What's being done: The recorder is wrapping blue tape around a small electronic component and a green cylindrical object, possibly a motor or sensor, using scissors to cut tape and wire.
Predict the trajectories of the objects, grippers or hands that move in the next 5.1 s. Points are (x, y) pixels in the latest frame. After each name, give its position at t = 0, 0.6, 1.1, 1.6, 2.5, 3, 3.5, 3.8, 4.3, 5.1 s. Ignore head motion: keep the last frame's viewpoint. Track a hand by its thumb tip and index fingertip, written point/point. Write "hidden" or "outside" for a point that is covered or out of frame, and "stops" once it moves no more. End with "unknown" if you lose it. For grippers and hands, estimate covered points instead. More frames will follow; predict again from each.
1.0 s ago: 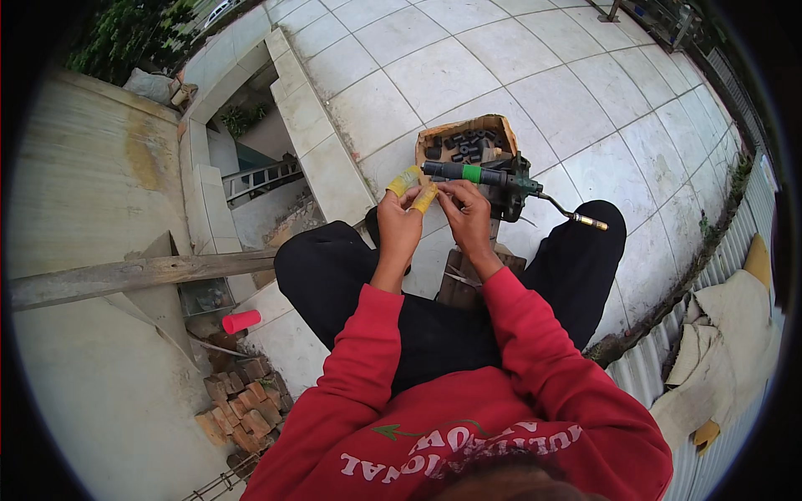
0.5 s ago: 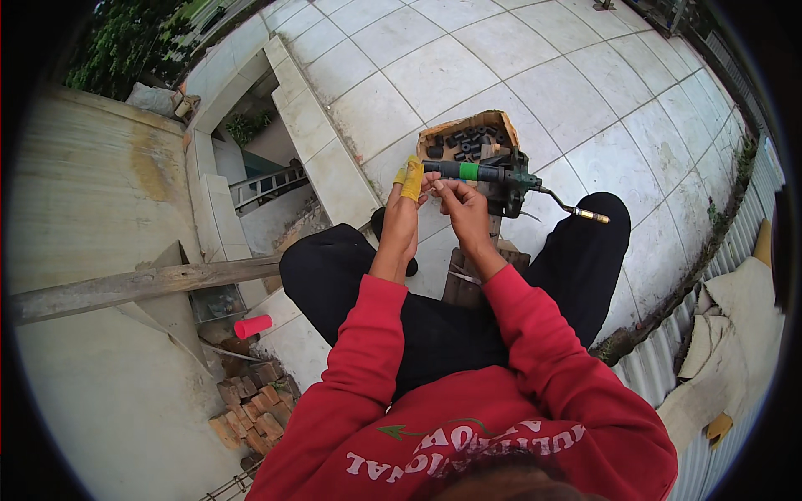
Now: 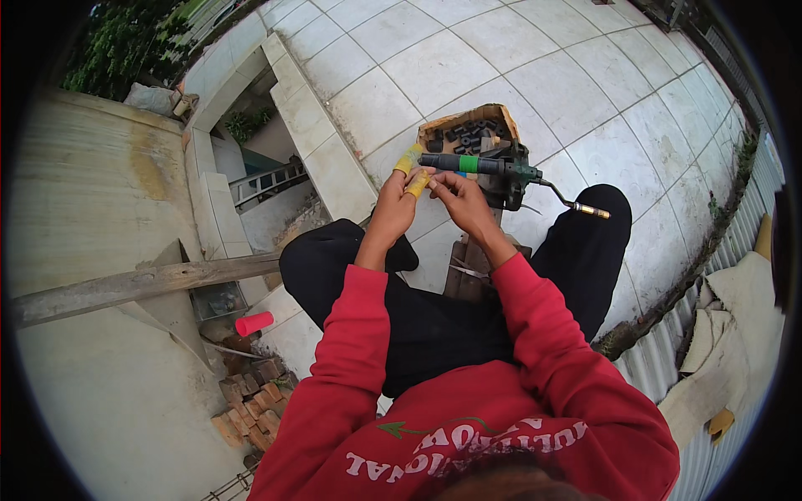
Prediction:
thin wire strand: (430, 177) (430, 177) (431, 177) (432, 178) (433, 177) (437, 178) (434, 177) (434, 173) (442, 186) (440, 198)
left hand: (419, 176)/(420, 158) (418, 169)/(411, 159) (422, 166)/(418, 162) (425, 172)/(421, 161) (422, 169)/(423, 157) (426, 171)/(426, 163) (426, 168)/(422, 153) (425, 156)/(415, 153) (437, 143)/(425, 122) (439, 143)/(425, 126)
right hand: (432, 183)/(429, 185) (434, 181)/(427, 184) (438, 179)/(431, 185) (438, 178)/(432, 189) (440, 178)/(434, 188) (443, 179)/(439, 189) (439, 179)/(433, 188) (439, 179)/(434, 176) (445, 191)/(444, 189) (442, 203)/(442, 207)

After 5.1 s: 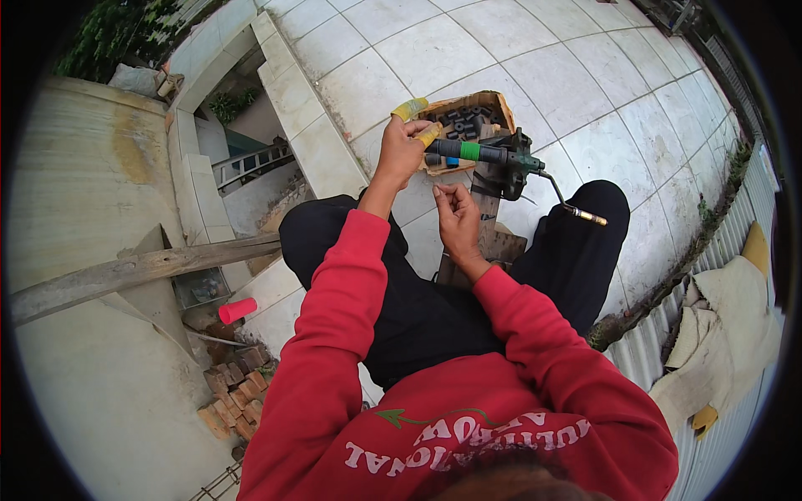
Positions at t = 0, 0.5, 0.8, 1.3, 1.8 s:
thin wire strand: (435, 184) (431, 193) (423, 203) (428, 204) (429, 196)
left hand: (437, 128)/(422, 110) (437, 127)/(423, 118) (421, 122)/(423, 119) (422, 214)/(432, 180) (423, 209)/(431, 170)
right hand: (436, 189)/(436, 193) (433, 199)/(433, 202) (425, 207)/(424, 206) (433, 210)/(432, 208) (438, 199)/(438, 197)

